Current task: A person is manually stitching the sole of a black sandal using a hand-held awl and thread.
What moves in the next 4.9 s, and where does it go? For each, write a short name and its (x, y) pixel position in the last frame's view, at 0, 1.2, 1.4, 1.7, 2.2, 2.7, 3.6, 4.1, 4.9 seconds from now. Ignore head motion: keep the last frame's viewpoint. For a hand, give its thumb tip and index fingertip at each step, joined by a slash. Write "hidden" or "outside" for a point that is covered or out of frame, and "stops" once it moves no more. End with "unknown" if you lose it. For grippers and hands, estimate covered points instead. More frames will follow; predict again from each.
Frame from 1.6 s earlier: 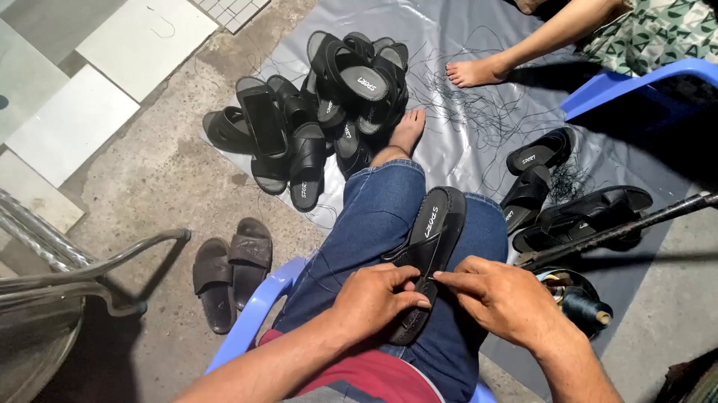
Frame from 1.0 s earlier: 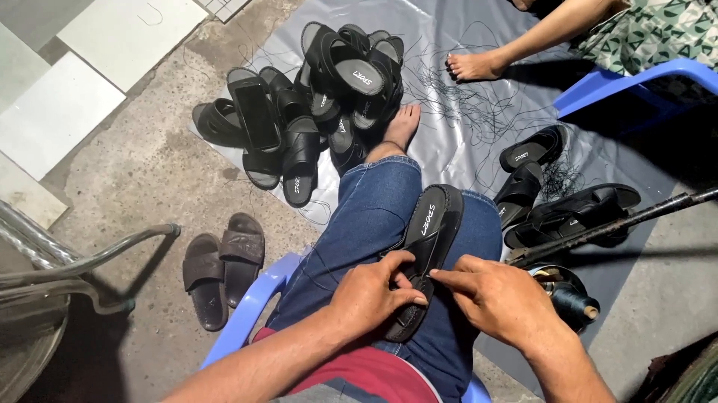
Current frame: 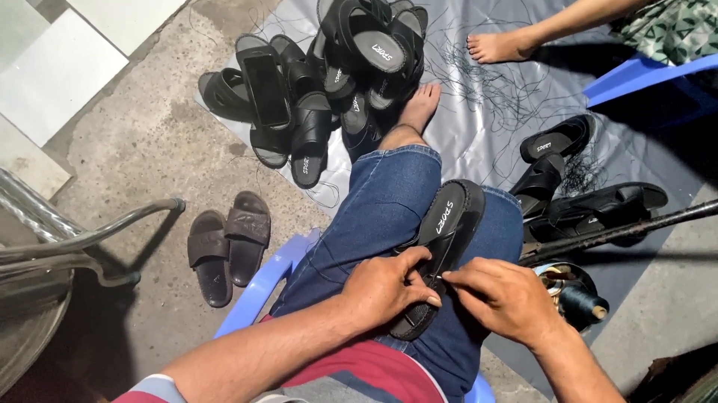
black cross-strap sandal: (438, 253) (451, 260) (446, 260) (448, 260) (445, 267) (441, 267) (441, 276) (439, 273) (440, 270)
wooden-handled awl: hidden (459, 286) (452, 282) (461, 288) (478, 298) (497, 309) (523, 286) (490, 299) (489, 299)
left hand: (440, 301)/(431, 258) (441, 299)/(452, 294) (424, 279)/(419, 267) (426, 296)/(434, 285) (431, 276)/(450, 259) (418, 313)/(436, 282) (414, 287)/(405, 280) (398, 311)/(392, 304) (401, 291)/(433, 273)
right hand: (456, 288)/(445, 275) (464, 295)/(454, 283) (461, 297)/(450, 281) (456, 299)/(448, 280) (520, 319)/(492, 285) (467, 302)/(461, 298) (520, 242)/(517, 225) (471, 290)/(472, 279) (472, 287)/(464, 276)

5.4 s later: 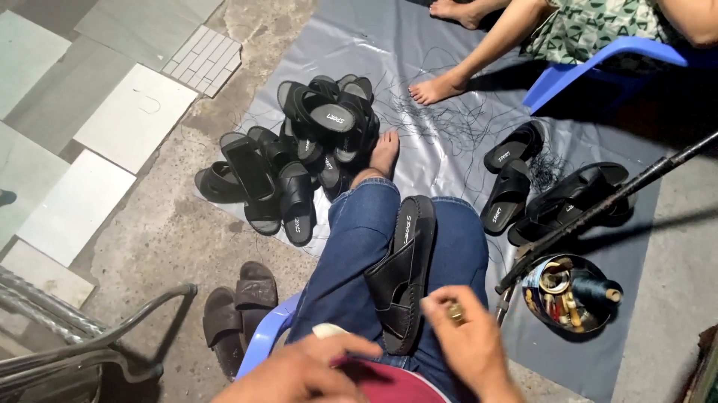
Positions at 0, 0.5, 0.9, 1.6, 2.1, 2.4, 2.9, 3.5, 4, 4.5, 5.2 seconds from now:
black cross-strap sandal: (404, 274) (407, 275) (407, 272) (409, 272) (409, 269) (408, 268) (408, 268) (418, 264) stops
wooden-handled awl: (453, 310) (430, 328) (430, 326) (462, 311) hidden hidden hidden hidden hidden hidden hidden
left hand: outside (380, 278)/(387, 264) (395, 273)/(387, 281) (399, 285)/(394, 262) (403, 294)/(405, 253) (398, 283)/(389, 270) (397, 280)/(386, 276) (423, 309)/(417, 306) (410, 319)/(422, 294) (409, 318)/(422, 292) (409, 313)/(419, 294)
right hand: (426, 305)/(430, 304) (405, 324)/(411, 300) (406, 321)/(408, 297) (436, 310)/(437, 280) (441, 294)/(422, 277) (444, 291)/(418, 274) (440, 292)/(418, 273) (449, 303)/(433, 285) (442, 295)/(430, 285) (450, 308)/(435, 288) (443, 296)/(429, 289)

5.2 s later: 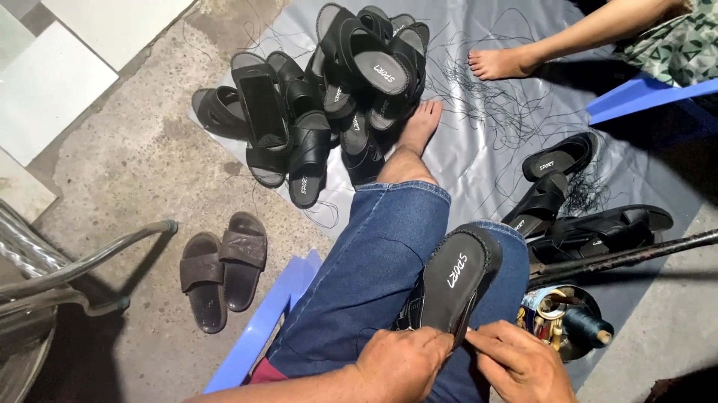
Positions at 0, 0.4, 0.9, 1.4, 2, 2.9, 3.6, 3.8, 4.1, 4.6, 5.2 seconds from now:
black cross-strap sandal: (451, 293) (447, 292) (445, 294) (438, 306) (445, 311) (447, 307) (454, 315) (460, 320) (435, 304) (449, 311) (457, 321)
left hand: (436, 359)/(451, 338) (441, 357)/(449, 338) (441, 353)/(447, 342) (400, 368)/(399, 346) (419, 361)/(422, 326) (468, 364)/(452, 356) (463, 355)/(443, 353) (456, 332)/(449, 315) (430, 402)/(413, 380) outside (448, 334)/(454, 313)
right hand: (481, 350)/(465, 336) (476, 349)/(465, 333) (466, 343)/(463, 332) (554, 345)/(545, 324) (473, 357)/(474, 340) (429, 378)/(429, 337) (472, 395)/(455, 371) outside/(495, 401) outside outside/(457, 396) (473, 375)/(478, 357)

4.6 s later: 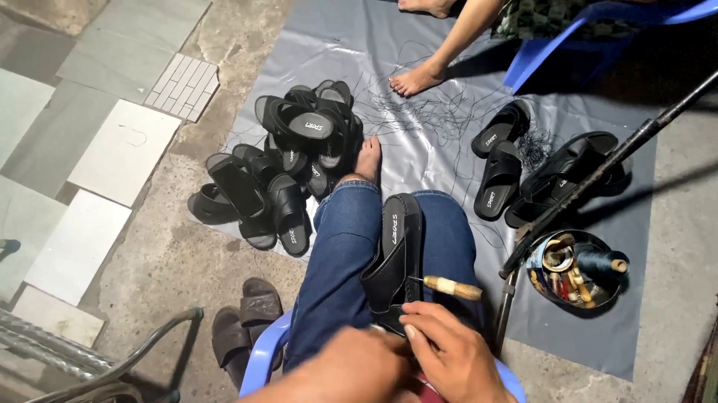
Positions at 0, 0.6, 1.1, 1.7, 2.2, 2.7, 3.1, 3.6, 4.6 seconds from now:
black cross-strap sandal: (395, 269) (396, 270) (396, 269) (395, 268) (398, 269) (393, 273) (396, 270) (395, 267) (410, 257)
left hand: (422, 402)/(402, 369) (369, 271)/(379, 259) (390, 274)/(371, 279) (394, 280)/(366, 281) (382, 271)/(374, 261) (153, 166)/(154, 162) (341, 294)/(380, 259) (347, 292)/(372, 272) (390, 314)/(405, 288)
right hand: (413, 331)/(402, 321) (414, 302)/(411, 286) (425, 307)/(417, 306) (411, 303)/(407, 298) (409, 326)/(407, 315) (448, 381)/(446, 379) (411, 296)/(417, 271) (408, 290)/(392, 260) (426, 284)/(413, 269)

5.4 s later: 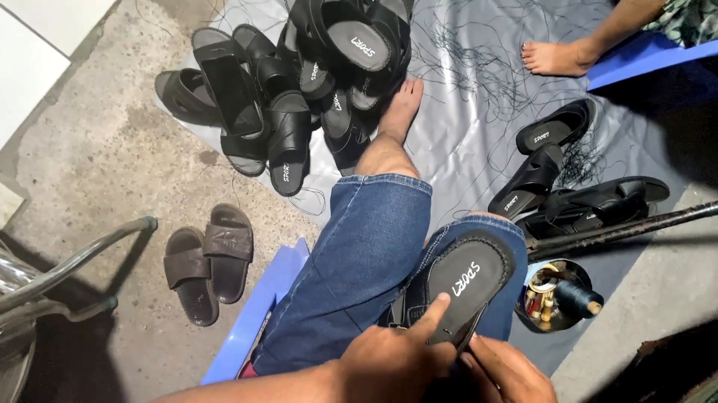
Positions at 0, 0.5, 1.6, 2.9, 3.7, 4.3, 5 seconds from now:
black cross-strap sandal: (453, 298) (449, 300) (437, 295) (435, 293) (435, 295) (436, 295) (437, 311)
left hand: (444, 375)/(436, 362) (433, 377)/(429, 367) (414, 366)/(438, 346) (404, 360)/(419, 356) (407, 360)/(418, 354) (406, 358)/(419, 356) (413, 363)/(420, 347)
right hand: (466, 360)/(470, 343) (470, 356)/(464, 339) (477, 350)/(456, 328) (462, 345)/(449, 328) (460, 343)/(449, 330) (455, 339)/(449, 333) (462, 350)/(457, 339)

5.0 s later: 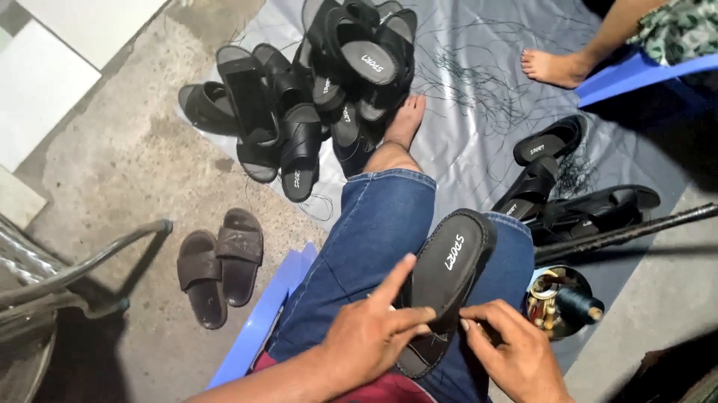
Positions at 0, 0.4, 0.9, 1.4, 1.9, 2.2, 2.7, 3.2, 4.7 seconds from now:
black cross-strap sandal: (444, 291) (446, 296) (458, 296) (454, 295) (471, 305) (465, 315) (456, 319) (449, 309) (452, 317)
wooden-handled awl: hidden hidden hidden hidden hidden (536, 366) (548, 373) hidden (518, 358)
left hand: (424, 330)/(430, 317) (384, 303)/(384, 306) (456, 296)/(465, 292) (436, 310)/(449, 291) (464, 283)/(461, 284) (457, 312)/(448, 316) (452, 306)/(437, 316) (450, 303)/(430, 308) (431, 298)/(435, 300)
right hand: (468, 325)/(463, 317) (473, 336)/(466, 314) (475, 334)/(464, 312) (471, 335)/(464, 309) (549, 365)/(531, 323) (501, 365)/(522, 295) (526, 352)/(514, 377) (454, 361)/(427, 338) (494, 340)/(492, 338)

